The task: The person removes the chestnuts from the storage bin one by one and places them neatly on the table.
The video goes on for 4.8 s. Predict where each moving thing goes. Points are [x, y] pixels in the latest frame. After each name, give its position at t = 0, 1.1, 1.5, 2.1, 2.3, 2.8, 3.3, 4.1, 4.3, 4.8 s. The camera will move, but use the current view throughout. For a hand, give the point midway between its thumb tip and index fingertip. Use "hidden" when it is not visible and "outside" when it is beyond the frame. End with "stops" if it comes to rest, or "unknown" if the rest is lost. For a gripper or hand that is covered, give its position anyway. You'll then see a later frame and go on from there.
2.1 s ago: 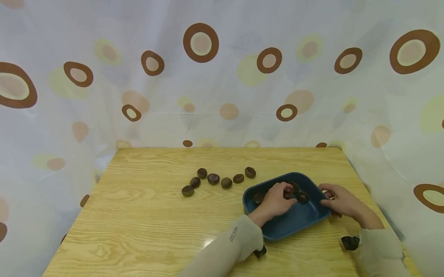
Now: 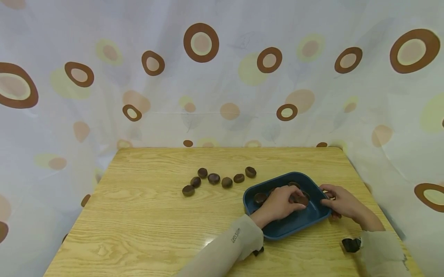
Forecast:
blue plastic storage bin: [287, 205] [292, 206] [297, 206] [304, 207] [304, 208] [306, 208] [309, 207] [310, 199] stops
brown chestnut: [301, 200] [287, 182] [274, 174] [263, 174] [263, 176] [261, 180] [260, 182] stops
left hand: [306, 200] [293, 181] [280, 174] [268, 173] [268, 175] [266, 178] [264, 180] [263, 176] [268, 171] [292, 180]
right hand: [318, 196] [320, 194] [325, 195] [332, 196] [333, 196] [332, 195] [335, 191] [339, 187] [339, 187] [339, 191]

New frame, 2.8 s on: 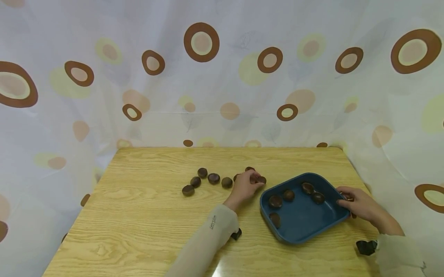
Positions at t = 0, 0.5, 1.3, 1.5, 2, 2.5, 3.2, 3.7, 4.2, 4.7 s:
blue plastic storage bin: [306, 208] [309, 207] [310, 199] stops
brown chestnut: [289, 195] [289, 195] [289, 195] [289, 195] [289, 195] [289, 195] [298, 191] [301, 198] [302, 199] [308, 194]
left hand: [266, 179] [265, 180] [263, 176] [268, 171] [292, 180] [304, 181] [306, 191] [304, 195] [308, 197] [313, 191]
right hand: [333, 195] [335, 191] [339, 187] [339, 187] [339, 191] stops

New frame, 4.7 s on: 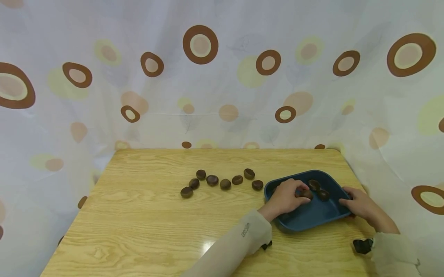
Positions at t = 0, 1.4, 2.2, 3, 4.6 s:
blue plastic storage bin: [309, 201] [312, 199] [318, 193] stops
brown chestnut: [307, 195] [278, 177] [269, 184] [268, 192] hidden
left hand: [312, 193] [284, 176] [275, 182] [273, 189] [285, 186]
right hand: [337, 194] [340, 192] [348, 190] stops

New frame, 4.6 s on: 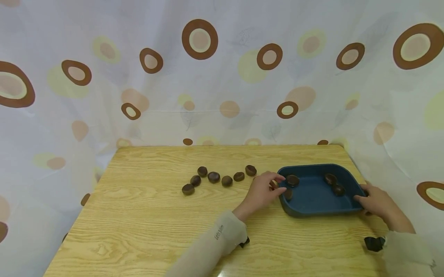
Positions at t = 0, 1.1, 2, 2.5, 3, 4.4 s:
blue plastic storage bin: [323, 190] [325, 205] [325, 213] stops
brown chestnut: [293, 181] [293, 181] [293, 181] [306, 187] [312, 194] [316, 200]
left hand: [287, 183] [289, 183] [311, 186] [312, 184] [315, 191] [319, 196]
right hand: [353, 187] [357, 193] [349, 202] stops

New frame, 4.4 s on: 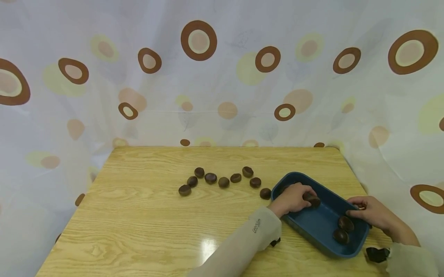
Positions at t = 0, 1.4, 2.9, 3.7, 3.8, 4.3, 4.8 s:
brown chestnut: [313, 201] [317, 189] [275, 182] [236, 185] [233, 187] [226, 191] [224, 193]
left hand: [315, 198] [320, 187] [278, 179] [241, 182] [238, 183] [231, 188] [227, 190]

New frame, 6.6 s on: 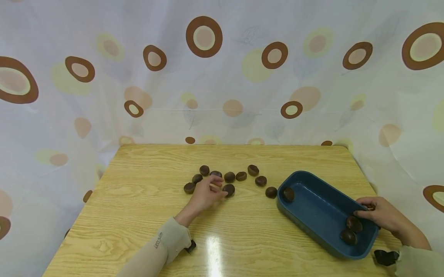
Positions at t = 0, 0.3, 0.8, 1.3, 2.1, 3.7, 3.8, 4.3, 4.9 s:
blue plastic storage bin: [327, 215] [328, 214] [327, 215] [329, 218] [327, 225] [322, 225] stops
brown chestnut: [289, 195] [289, 195] [289, 195] [289, 195] hidden [314, 197] [315, 198] [319, 200] [326, 196]
left hand: [231, 185] [237, 182] [253, 182] [286, 189] [311, 188] [317, 195] [318, 196] [323, 198] [330, 194]
right hand: [351, 208] [351, 208] [348, 203] [349, 202] [338, 198] [333, 193] stops

